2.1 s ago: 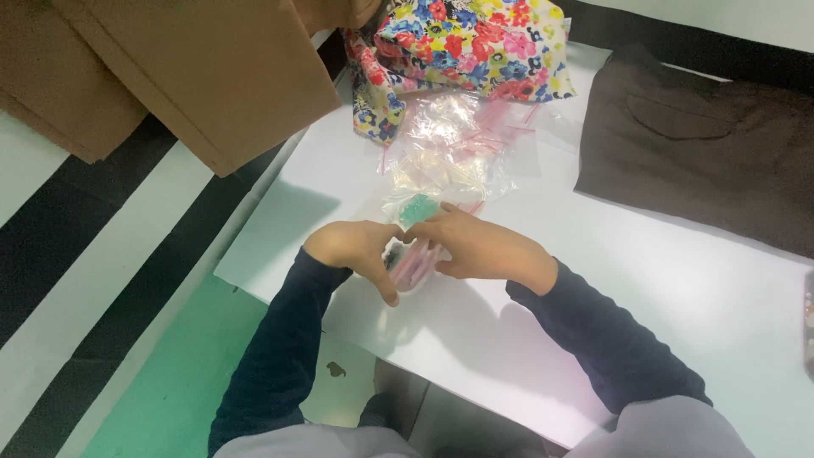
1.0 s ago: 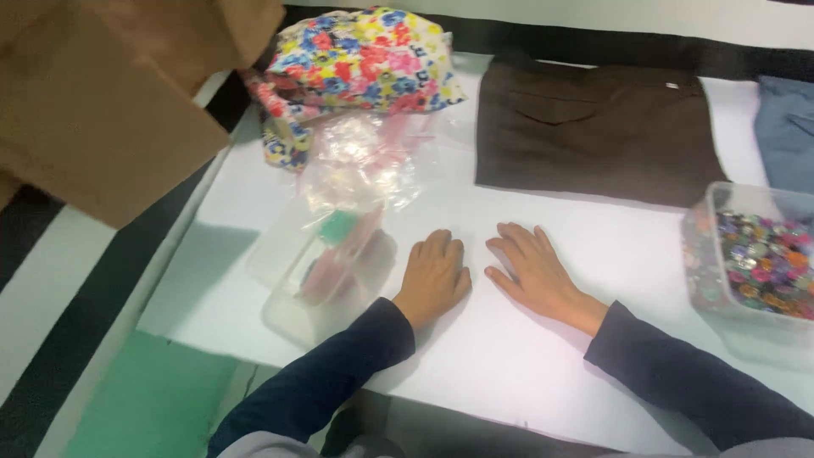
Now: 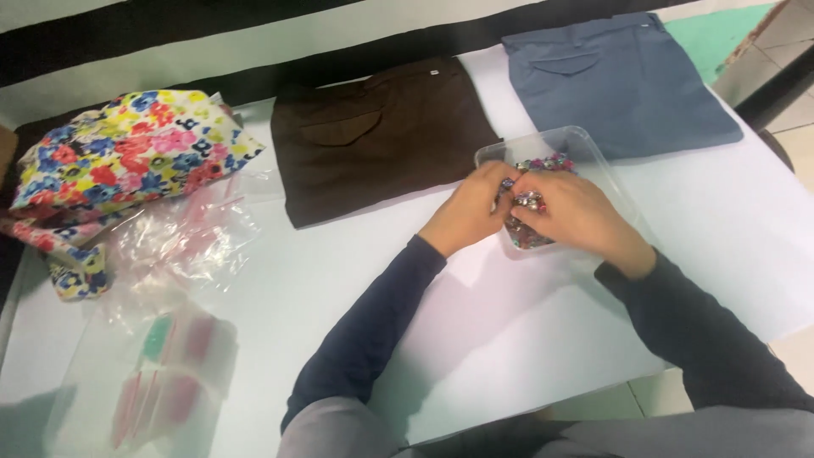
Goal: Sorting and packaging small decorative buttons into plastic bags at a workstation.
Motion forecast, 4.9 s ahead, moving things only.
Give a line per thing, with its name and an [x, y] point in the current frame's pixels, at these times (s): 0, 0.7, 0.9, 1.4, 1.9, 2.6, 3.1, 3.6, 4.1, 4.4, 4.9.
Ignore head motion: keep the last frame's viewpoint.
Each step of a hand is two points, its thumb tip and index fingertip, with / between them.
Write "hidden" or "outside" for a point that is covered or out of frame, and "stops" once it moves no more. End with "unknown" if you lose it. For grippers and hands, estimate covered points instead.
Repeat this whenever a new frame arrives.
small dark round button: hidden hidden hidden hidden hidden hidden hidden hidden hidden [542, 164] [491, 169]
left hand: [510, 197]/[521, 176] [515, 215]/[515, 173] [518, 201]/[512, 190] [531, 201]/[524, 188] [542, 185]/[539, 168] [547, 189]/[545, 171] [547, 188]/[539, 180] [544, 192]/[541, 180] [550, 175]/[543, 168] [548, 171]/[543, 161] [493, 177]/[487, 166]
right hand: [516, 213]/[518, 195] [543, 217]/[526, 183] [542, 211]/[525, 182] [551, 176]/[537, 157] [558, 159]/[546, 146] [558, 167]/[536, 150] [556, 154]/[530, 143] [561, 153]/[537, 147] [545, 160]/[534, 151] [542, 164]/[537, 155] [495, 172]/[493, 164]

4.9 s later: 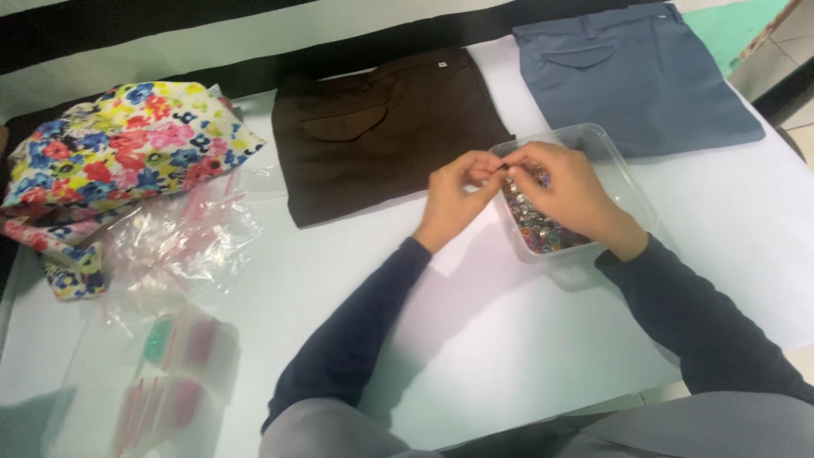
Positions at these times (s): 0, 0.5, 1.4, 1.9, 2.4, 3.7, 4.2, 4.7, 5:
small dark round button: [504, 167] [421, 225] stops
left hand: [505, 176]/[499, 163] [417, 231]/[422, 225] [432, 191]/[435, 175] [555, 216]/[542, 179] [527, 206]/[532, 178] [546, 183]/[554, 168] [568, 184]/[570, 166] [562, 180]/[559, 172] [557, 170]/[559, 157]
right hand: [508, 171]/[505, 162] [432, 224]/[433, 229] [469, 184]/[467, 157] [534, 241]/[531, 197] [541, 222]/[530, 194] [576, 144]/[541, 161] [581, 142]/[549, 160] [566, 148]/[542, 158] [560, 163]/[557, 140]

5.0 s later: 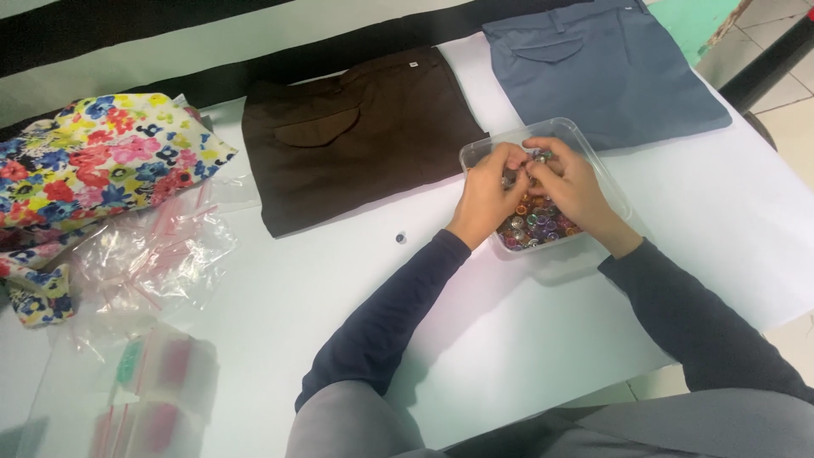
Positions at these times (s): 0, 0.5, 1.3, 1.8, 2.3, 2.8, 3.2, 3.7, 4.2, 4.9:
small dark round button: [401, 238] [388, 232] [371, 225] [369, 223] [374, 231] stops
small dark round button: [525, 162] [459, 169] [387, 217] [390, 218] [397, 225] stops
left hand: [524, 173]/[524, 160] [460, 181]/[464, 160] [367, 232]/[371, 223] [369, 230]/[370, 221] [361, 201]/[362, 193] [509, 210]/[509, 198] [501, 222]/[500, 213] [502, 195]/[501, 190] [517, 168]/[519, 164] [541, 186]/[537, 166]
right hand: [526, 165]/[523, 143] [464, 169]/[466, 162] [395, 221]/[388, 217] [401, 221]/[388, 218] [398, 203]/[389, 191] [526, 227]/[523, 207] [515, 244]/[507, 190] [515, 208]/[506, 173] [526, 169]/[518, 158] [534, 152]/[529, 150]

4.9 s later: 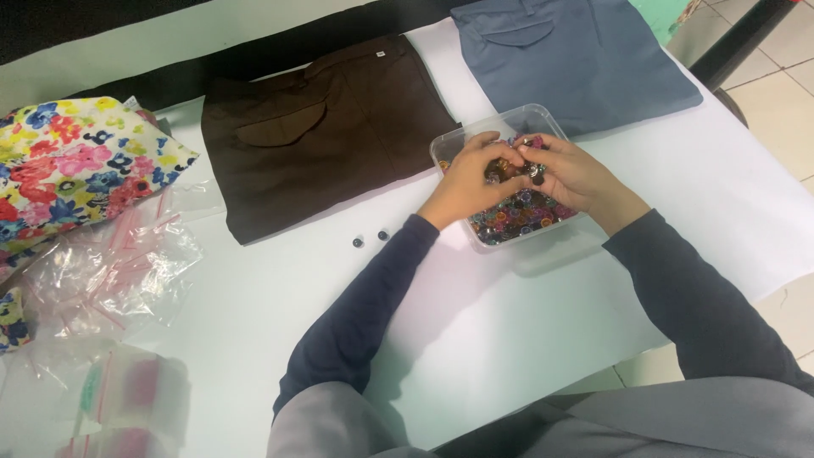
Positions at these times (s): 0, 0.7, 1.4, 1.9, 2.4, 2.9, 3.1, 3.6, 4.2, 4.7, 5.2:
small dark round button: [359, 242] [359, 242] [359, 242] [359, 242] [359, 242] [339, 230] [339, 229] [354, 242] stops
small dark round button: hidden hidden [508, 152] [435, 152] [308, 236] [320, 236] [320, 237] [325, 243] [331, 251] stops
left hand: [528, 183]/[523, 162] [518, 174]/[514, 163] [508, 158]/[502, 151] [438, 159]/[434, 152] [309, 241]/[312, 233] [321, 241]/[324, 234] [321, 243]/[323, 233] [348, 204]/[340, 192] [494, 218]/[489, 211] [487, 200]/[483, 194] [501, 166]/[495, 152]
right hand: [519, 147]/[514, 145] [515, 147]/[498, 154] [513, 143]/[504, 149] [438, 150]/[444, 150] [353, 233]/[343, 221] [343, 236]/[335, 232] [342, 238]/[334, 230] [400, 169]/[403, 158] [504, 234]/[498, 199] [491, 218]/[496, 185] [510, 170]/[500, 161]

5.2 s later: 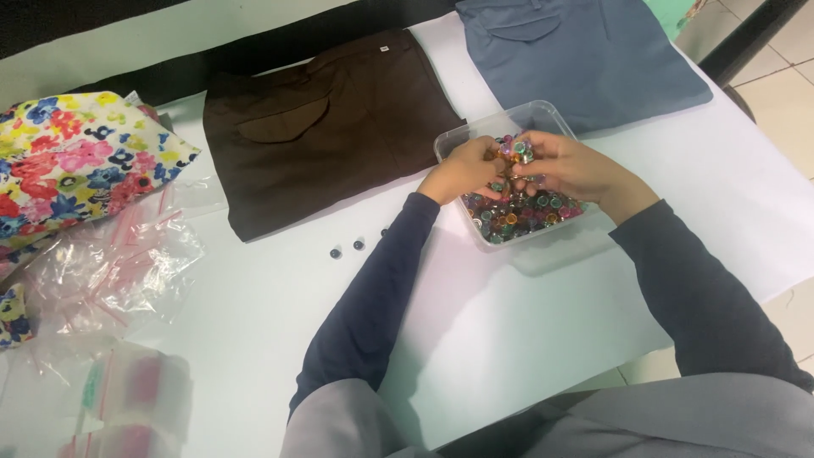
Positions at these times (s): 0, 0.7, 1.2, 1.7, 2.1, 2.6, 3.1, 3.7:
small dark round button: [336, 253] [336, 253] [336, 253] [336, 253] [336, 253] [336, 253] [325, 247] [311, 240]
small dark round button: hidden hidden hidden [513, 149] [493, 138] [328, 195] [298, 249] [301, 243]
left hand: [506, 166]/[500, 151] [500, 164]/[512, 149] [513, 152]/[513, 153] [515, 151]/[512, 162] [491, 139]/[493, 144] [332, 194]/[330, 195] [301, 258]/[299, 247] [299, 251]/[303, 248]
right hand: [515, 170]/[505, 160] [530, 165]/[510, 146] [523, 162]/[511, 150] [516, 159]/[506, 157] [495, 145]/[495, 135] [334, 205]/[333, 193] [322, 242]/[320, 240] [314, 243]/[311, 243]

